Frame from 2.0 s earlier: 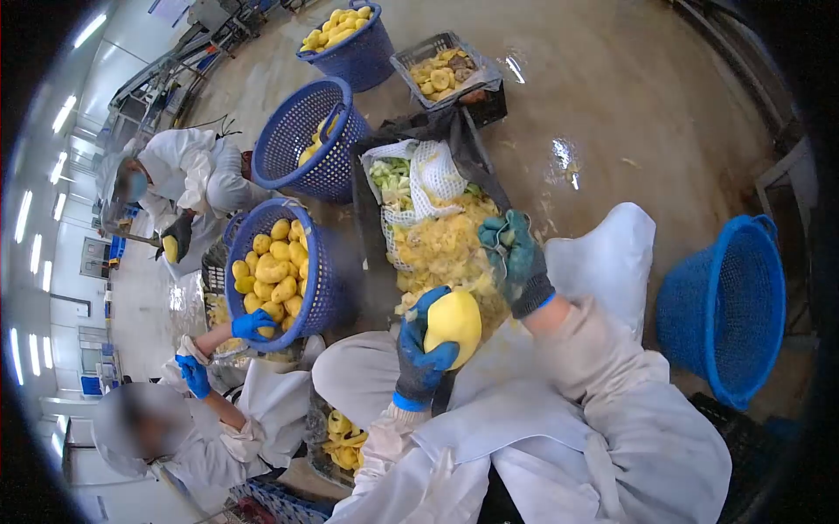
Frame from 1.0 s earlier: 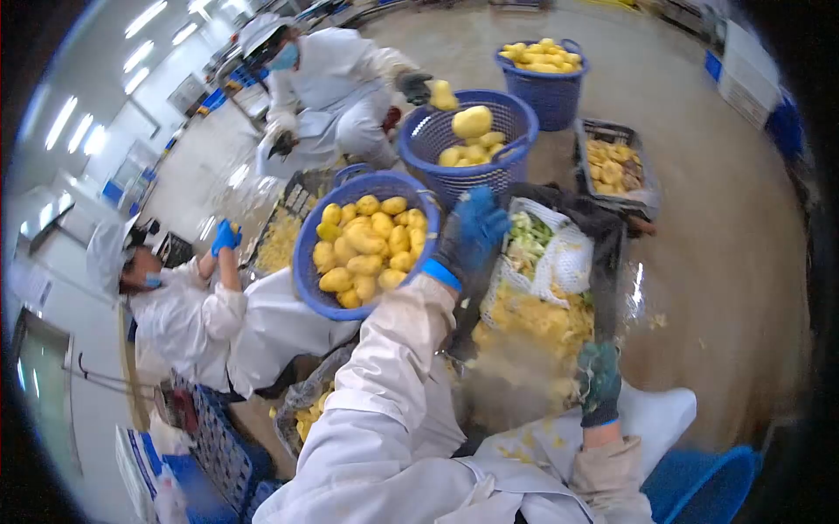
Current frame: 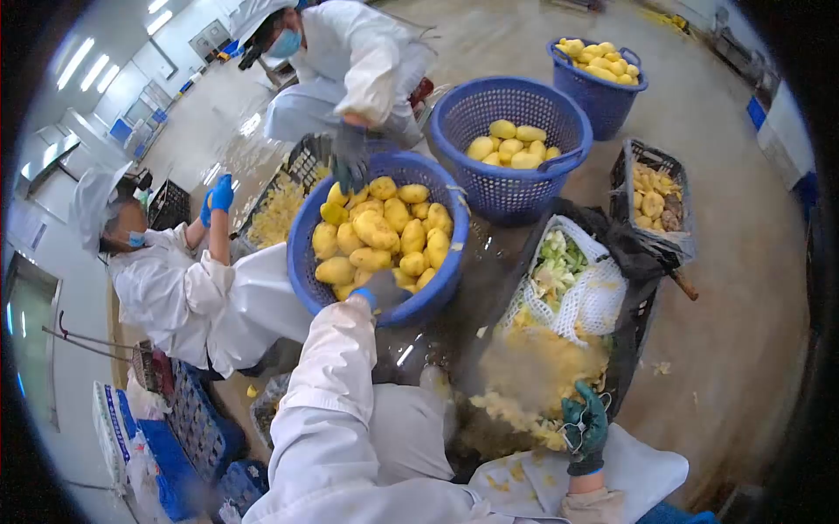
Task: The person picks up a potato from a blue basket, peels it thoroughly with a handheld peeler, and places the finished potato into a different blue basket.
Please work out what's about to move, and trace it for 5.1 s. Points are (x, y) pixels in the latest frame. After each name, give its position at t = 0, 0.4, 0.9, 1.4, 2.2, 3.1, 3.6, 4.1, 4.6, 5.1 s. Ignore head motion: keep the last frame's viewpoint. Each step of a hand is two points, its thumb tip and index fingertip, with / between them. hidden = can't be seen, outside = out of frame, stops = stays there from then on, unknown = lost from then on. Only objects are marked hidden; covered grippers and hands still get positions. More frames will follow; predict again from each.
metal handheld peeler: (577, 423) (586, 436) (553, 483) (630, 435) (594, 481) (620, 457) (605, 453) (609, 457) (570, 485) (619, 471)
oblong yellow potato: hidden (405, 273) (534, 461) (537, 490) (547, 490) (545, 505) (544, 499) (545, 500) (539, 488) (543, 498)
left hand: (412, 298)/(398, 283) (403, 264)/(413, 257) (532, 434)/(557, 436) (547, 495)/(553, 460) (543, 510)/(556, 467) outside/(560, 475) (543, 506)/(557, 474) (539, 500)/(558, 481) (536, 476)/(557, 471) (554, 507)/(561, 482)
right hand: (593, 398)/(581, 388) (609, 404)/(590, 402) (577, 468)/(572, 451) (625, 422)/(617, 411) (605, 470)/(600, 453) (630, 438)/(624, 431) (614, 438)/(614, 429) (620, 445)/(618, 434) (604, 472)/(598, 459) (616, 463)/(609, 450)

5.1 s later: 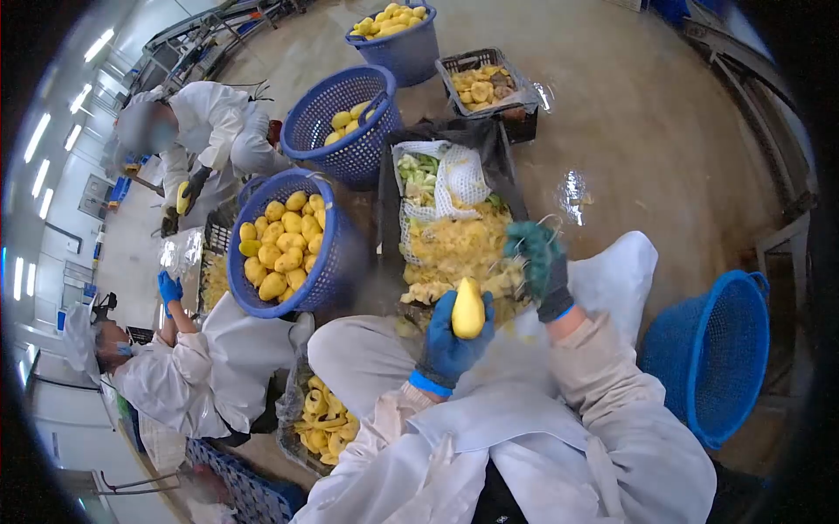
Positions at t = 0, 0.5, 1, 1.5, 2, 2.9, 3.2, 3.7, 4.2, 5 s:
metal handheld peeler: (531, 254) (526, 252) (507, 258) (503, 265) (500, 268) (527, 253) (525, 250) (520, 256) (501, 265) (515, 253)
oblong yellow potato: (468, 309) (476, 312) (482, 309) (487, 311) (476, 308) (464, 307) (472, 306) (474, 300) (478, 303) (475, 309)
left hand: (481, 309)/(477, 290) (454, 290)/(485, 284) (489, 325)/(473, 290) (463, 303)/(490, 290) (476, 309)/(457, 272) (477, 310)/(462, 282) (463, 300)/(479, 283) (467, 296)/(474, 279) (460, 292)/(483, 284) (485, 316)/(477, 290)
right hand: (517, 247)/(504, 244) (514, 239)/(506, 233) (515, 235)/(506, 232) (522, 237)/(507, 237) (523, 227)/(506, 237) (537, 225)/(519, 227) (518, 235)/(502, 237) (524, 238)/(510, 237) (517, 241)/(504, 241) (534, 227)/(511, 233)

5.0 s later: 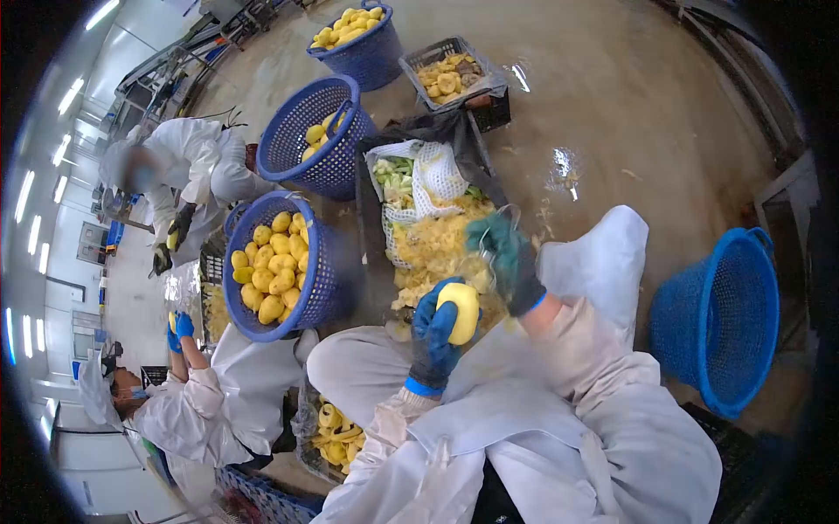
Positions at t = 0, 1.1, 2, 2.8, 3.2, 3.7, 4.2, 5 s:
metal handheld peeler: (490, 249) (502, 243) (471, 290) (479, 275) (494, 248) (492, 249) (478, 268) (501, 255)
oblong yellow potato: (456, 313) (458, 309) (460, 305) (460, 309) (461, 310) (462, 311) (462, 309) (455, 295)
left hand: (467, 319)/(456, 292) (482, 323)/(454, 284) (440, 299)/(467, 283) (484, 323)/(455, 287) (483, 323)/(455, 285) (494, 322)/(459, 284) (485, 318)/(452, 285) (433, 286)/(451, 276)
right hand: (506, 220)/(484, 229) (508, 216)/(491, 220) (475, 263)/(462, 258) (480, 250)/(470, 248) (494, 232)/(480, 238) (488, 231)/(472, 245) (479, 242)/(463, 249) (502, 232)/(490, 229)

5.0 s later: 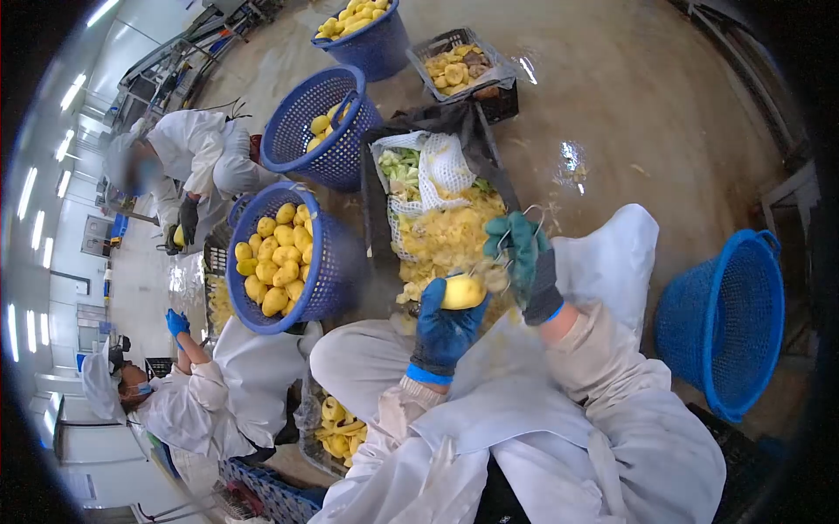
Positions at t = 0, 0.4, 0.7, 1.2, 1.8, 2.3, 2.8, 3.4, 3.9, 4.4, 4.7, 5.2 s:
metal handheld peeler: (509, 252) (499, 252) (518, 239) (493, 262) (507, 249) (509, 251) (515, 236) (486, 241) (477, 233) (476, 236) (458, 206) (475, 228)
oblong yellow potato: (460, 292) (466, 286) (456, 289) (474, 299) (471, 300) (468, 304) (452, 297) (268, 116) hidden hidden hidden hidden
tapered potato with dark spots: hidden hidden hidden hidden hidden hidden hidden hidden (282, 257) (283, 263) (326, 256) (443, 310)
left hand: (438, 282)/(457, 272) (446, 286)/(448, 268) (427, 284)/(448, 271) (466, 307)/(476, 289) (468, 312)/(465, 281) (469, 317)/(458, 281) (429, 299)/(453, 287) (327, 203)/(333, 202) (294, 269)/(288, 261) (264, 249)/(274, 243) (297, 243)/(329, 227) (413, 285)/(451, 273)
right hand: (510, 228)/(497, 224) (520, 214)/(507, 220) (521, 207)/(509, 212) (504, 220)/(492, 233) (519, 214)/(502, 225) (516, 214)/(500, 224) (519, 202)/(510, 203) (481, 217)/(487, 215) (469, 218)/(468, 221) (466, 211)/(461, 215) (440, 194)/(432, 191) (462, 211)/(450, 215)

